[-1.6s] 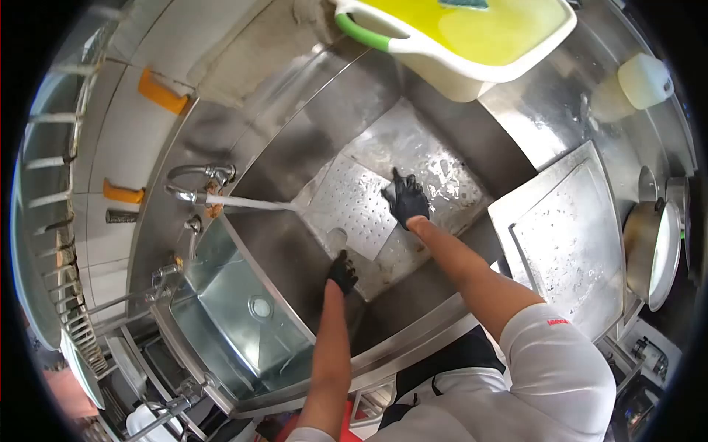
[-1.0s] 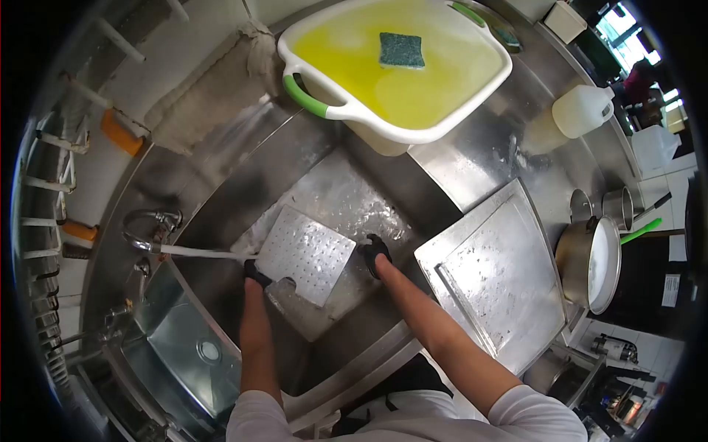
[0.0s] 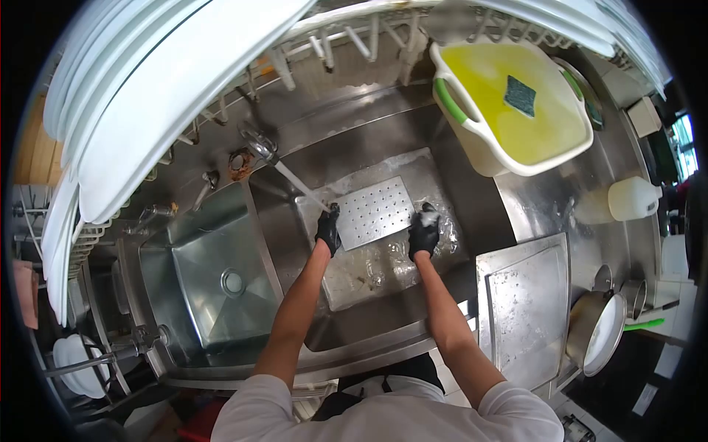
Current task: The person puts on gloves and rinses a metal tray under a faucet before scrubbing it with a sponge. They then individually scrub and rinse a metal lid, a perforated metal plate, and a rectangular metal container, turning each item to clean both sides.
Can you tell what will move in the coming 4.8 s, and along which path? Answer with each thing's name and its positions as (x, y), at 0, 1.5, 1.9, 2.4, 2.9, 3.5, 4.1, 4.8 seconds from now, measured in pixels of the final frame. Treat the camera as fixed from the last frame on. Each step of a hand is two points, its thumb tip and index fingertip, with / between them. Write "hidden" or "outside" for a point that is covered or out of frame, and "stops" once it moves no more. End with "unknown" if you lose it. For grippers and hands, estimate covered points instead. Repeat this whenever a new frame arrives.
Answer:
perforated rectangular metal container: (374, 213) (388, 248) (389, 224) (360, 230) (368, 233) (376, 246) (381, 264) (368, 241)
left hand: (338, 206)/(337, 201) (355, 221)/(366, 227) (372, 210)/(377, 210) (330, 239)/(335, 234) (339, 249)/(345, 242) (345, 245)/(354, 249) (337, 247)/(358, 251) (324, 253)/(352, 260)
right hand: (423, 214)/(426, 207) (431, 225)/(424, 241) (427, 235)/(408, 234) (410, 225)/(412, 225) (338, 259)/(338, 236) (402, 225)/(408, 220) (476, 294)/(507, 259) (596, 325)/(610, 334)

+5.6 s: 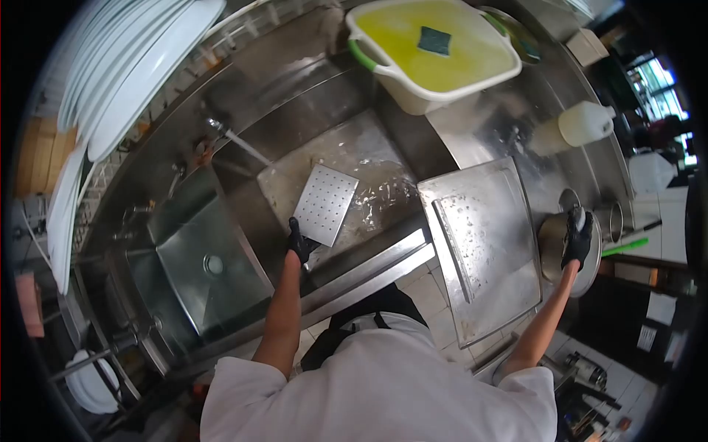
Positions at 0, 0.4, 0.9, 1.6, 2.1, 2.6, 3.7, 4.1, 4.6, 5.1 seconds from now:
perforated rectangular metal container: (324, 206) (323, 211) (321, 208) (325, 212) (333, 194) (312, 187) (344, 166) (316, 199) (314, 190) (310, 185)
small gray scouring sponge: (579, 218) (345, 200) hidden hidden (357, 221) (379, 249) (377, 239) stops
left hand: (291, 219)/(308, 221) (287, 222)/(305, 221) (285, 224)/(300, 234) (292, 228)/(287, 228) (293, 189)/(302, 196) (311, 157)/(309, 161) (293, 160)/(310, 159) (349, 167)/(343, 165) (340, 149)/(328, 147) (325, 156)/(320, 156)
right hand: (573, 220)/(584, 212) (344, 208)/(354, 180) (316, 169)/(317, 166) (354, 179)/(351, 179) (352, 228)/(359, 227) (370, 255)/(371, 246) (370, 241)/(374, 227) (371, 242)/(375, 226) stops

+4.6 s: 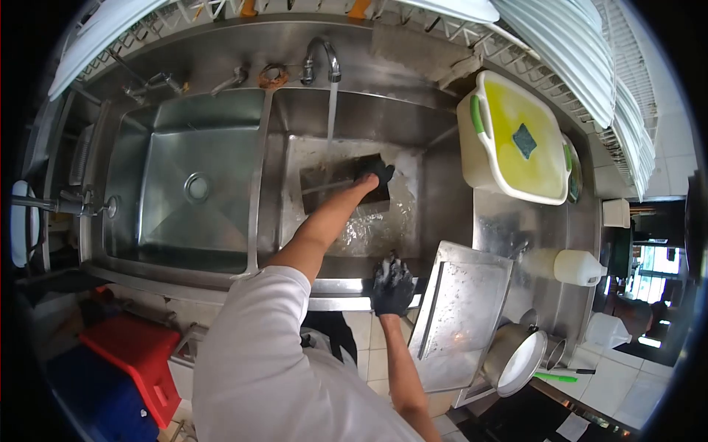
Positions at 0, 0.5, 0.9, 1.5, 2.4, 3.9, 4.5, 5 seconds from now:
perforated rectangular metal container: (344, 186) (341, 179) (349, 181) (343, 181) (344, 164) (348, 188) (351, 194) (344, 193)
small gray scouring sponge: (388, 269) (392, 268) (373, 240) (366, 201) (376, 185) (357, 180) (343, 171) (334, 165)
left hand: (393, 168)/(381, 159) (372, 164)/(365, 160) (327, 190)/(324, 188) (310, 190)/(303, 179) (333, 151)/(327, 145) (316, 192)/(322, 193) (334, 214)/(323, 218) (324, 239)/(320, 228)
right hand: (380, 267)/(393, 255) (386, 266)/(398, 255) (367, 238)/(382, 227) (355, 202)/(359, 204) (368, 187)/(380, 185) (345, 183)/(358, 176) (319, 206)/(320, 204) (321, 168)/(323, 166)

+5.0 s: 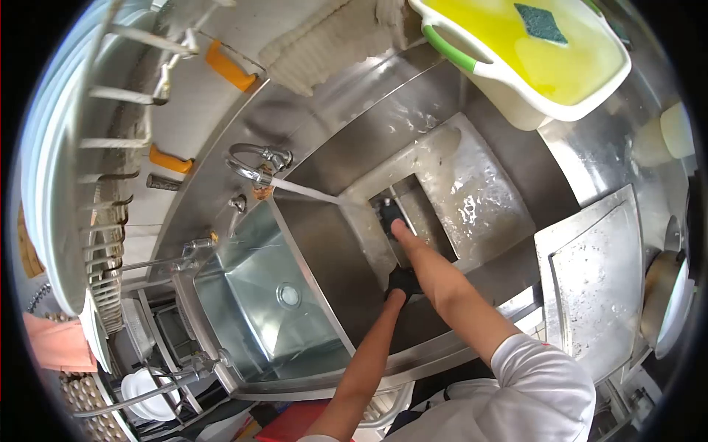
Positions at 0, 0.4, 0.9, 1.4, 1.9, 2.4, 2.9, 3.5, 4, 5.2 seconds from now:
perforated rectangular metal container: (414, 223) (406, 238) (414, 228) (425, 220) (416, 223) (411, 225) (413, 227) (418, 222) (416, 223) (432, 226)
small gray scouring sponge: (386, 203) (379, 252) hidden hidden hidden (431, 210) hidden hidden hidden (364, 199)
left hand: (421, 283)/(413, 272) (410, 273)/(410, 269) (362, 221)/(352, 214) (375, 202)/(376, 186) (373, 232)/(372, 231) (381, 255)/(374, 252) (390, 260)/(374, 247) (386, 257)/(381, 247) (383, 261)/(377, 240) (412, 265)/(404, 253)
right hand: (375, 216)/(378, 210) (378, 258)/(376, 251) (423, 243)/(431, 240) (442, 238)/(445, 236) (437, 207)/(432, 193) (423, 224)/(433, 206) (375, 250)/(383, 242) (389, 204)/(390, 208) (407, 182)/(399, 179) (366, 186)/(362, 189)

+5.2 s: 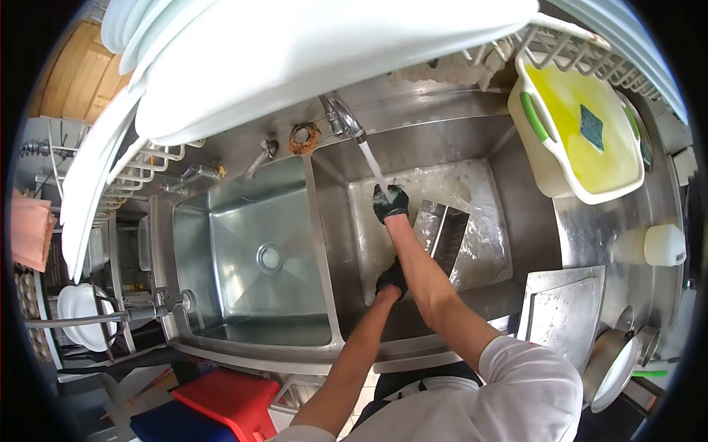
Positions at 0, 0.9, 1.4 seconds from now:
small gray scouring sponge: (386, 194) (411, 216) hidden
right hand: (393, 184)/(388, 186) (407, 210)/(408, 210) (415, 209)/(416, 211)

